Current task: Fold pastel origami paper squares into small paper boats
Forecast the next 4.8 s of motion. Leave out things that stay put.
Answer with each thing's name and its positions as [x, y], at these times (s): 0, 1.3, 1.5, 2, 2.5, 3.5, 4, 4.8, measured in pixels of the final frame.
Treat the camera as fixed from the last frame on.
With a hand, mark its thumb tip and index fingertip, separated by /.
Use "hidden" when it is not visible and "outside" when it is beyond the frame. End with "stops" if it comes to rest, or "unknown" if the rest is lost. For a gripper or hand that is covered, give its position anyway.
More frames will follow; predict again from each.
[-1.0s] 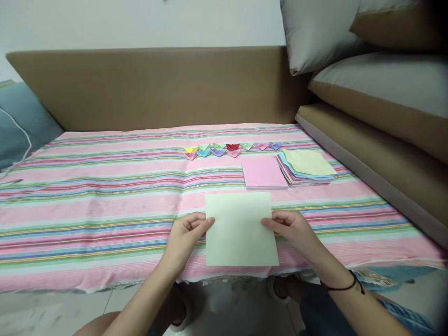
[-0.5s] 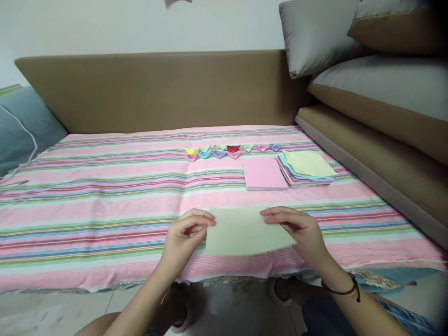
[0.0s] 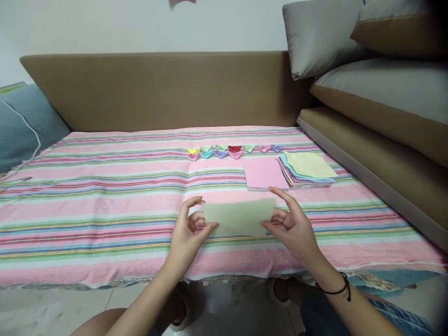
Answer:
pale green origami paper sheet: [239, 218] [236, 229] stops
left hand: [215, 222]/[203, 199] [240, 248]/[242, 231] [244, 258]/[245, 231] [247, 261]/[244, 231] stops
right hand: [264, 219]/[274, 188] [251, 224]/[260, 233] [252, 225]/[259, 231] [254, 225]/[256, 213] [254, 225]/[256, 214] [256, 223]/[258, 210] [256, 222]/[259, 212] [257, 222]/[256, 214]

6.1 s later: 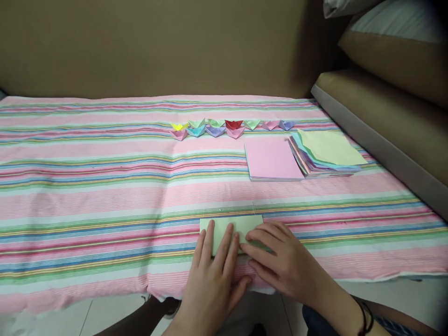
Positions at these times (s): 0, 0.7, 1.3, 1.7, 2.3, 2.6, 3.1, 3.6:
left hand: [243, 270]/[242, 234] [246, 274]/[239, 232] [249, 282]/[239, 234] [243, 287]/[255, 248] [240, 293]/[248, 246] [232, 296]/[239, 251] [209, 285]/[207, 258] [214, 290]/[212, 259]
right hand: [253, 258]/[241, 251] [253, 271]/[237, 253] [264, 267]/[252, 254] [283, 261]/[272, 254] [234, 237]/[219, 221] [233, 239]/[218, 223] [231, 241]/[216, 224] [218, 252]/[211, 220]

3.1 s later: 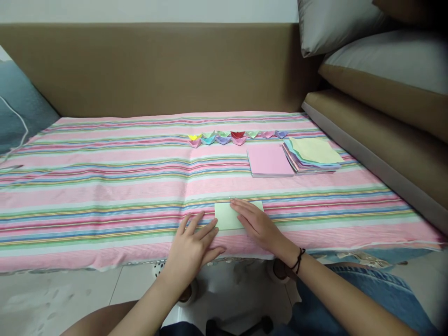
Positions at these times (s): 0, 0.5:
right hand: [239, 216]/[227, 204] [229, 226]/[223, 203]

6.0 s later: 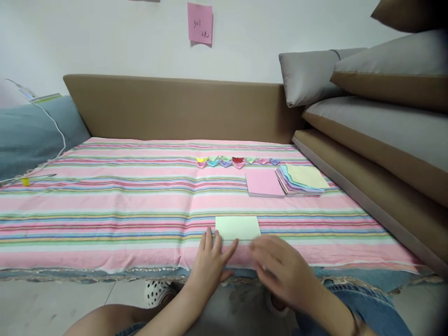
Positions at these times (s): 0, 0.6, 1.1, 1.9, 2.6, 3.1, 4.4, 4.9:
pale green origami paper sheet: [237, 228] [236, 226] [242, 229] [245, 234] [251, 228] [241, 216] [234, 222] [234, 221]
left hand: [231, 275]/[238, 239] [235, 235]/[235, 236] [239, 232]/[242, 235] [237, 227]/[234, 233] [228, 226]/[228, 233] [217, 214]/[217, 217] [235, 234]/[236, 233] [232, 236]/[236, 227]
right hand: [255, 260]/[246, 252] [243, 233]/[239, 235] [247, 230]/[244, 236] [255, 221]/[254, 202] [260, 216]/[263, 207] [261, 220]/[263, 220] [252, 233]/[255, 237] [252, 233]/[257, 236]

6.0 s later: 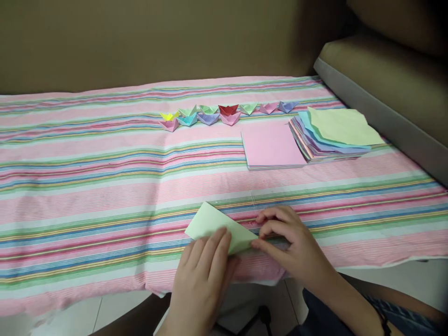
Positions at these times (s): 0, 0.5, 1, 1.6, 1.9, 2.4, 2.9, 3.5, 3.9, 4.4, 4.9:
pale green origami paper sheet: [221, 231] [247, 277] [242, 234] [243, 237] [242, 243] [239, 253] [239, 255] [239, 255] [234, 248] [235, 240] [235, 239]
left hand: [232, 256]/[235, 237] [219, 280]/[238, 279] [229, 258]/[222, 269] [236, 245]/[213, 232] [230, 243]/[214, 244] [219, 238]/[218, 228] [220, 239]/[219, 232] [218, 239]/[217, 233] [220, 230]/[219, 229] [217, 224]/[216, 213] [216, 226]/[217, 215]
right hand: [255, 237]/[262, 243] [262, 271]/[250, 268] [255, 256]/[251, 260] [253, 229]/[258, 223] [256, 228]/[264, 203] [249, 234]/[248, 217] [250, 234]/[247, 223] [250, 235]/[246, 225] [244, 228]/[242, 225] [245, 220]/[239, 220] [245, 221]/[239, 220]

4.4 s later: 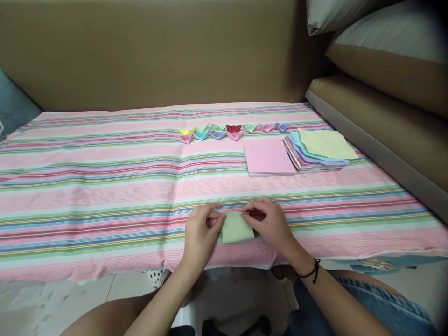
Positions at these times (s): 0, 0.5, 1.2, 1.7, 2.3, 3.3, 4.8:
pale green origami paper sheet: [237, 228] [237, 227] [237, 227] [237, 228] [237, 227] [237, 228] [244, 248]
left hand: [223, 215]/[222, 207] [223, 217]/[223, 208] [230, 229]/[228, 220] [229, 245]/[228, 219] [229, 245]/[228, 219] [226, 244]/[225, 219] [242, 230]/[234, 234]
right hand: [246, 213]/[241, 213] [246, 214]/[241, 213] [241, 222]/[243, 217] [237, 237]/[243, 218] [234, 237]/[243, 216] [253, 235]/[246, 215] [240, 226]/[241, 231]

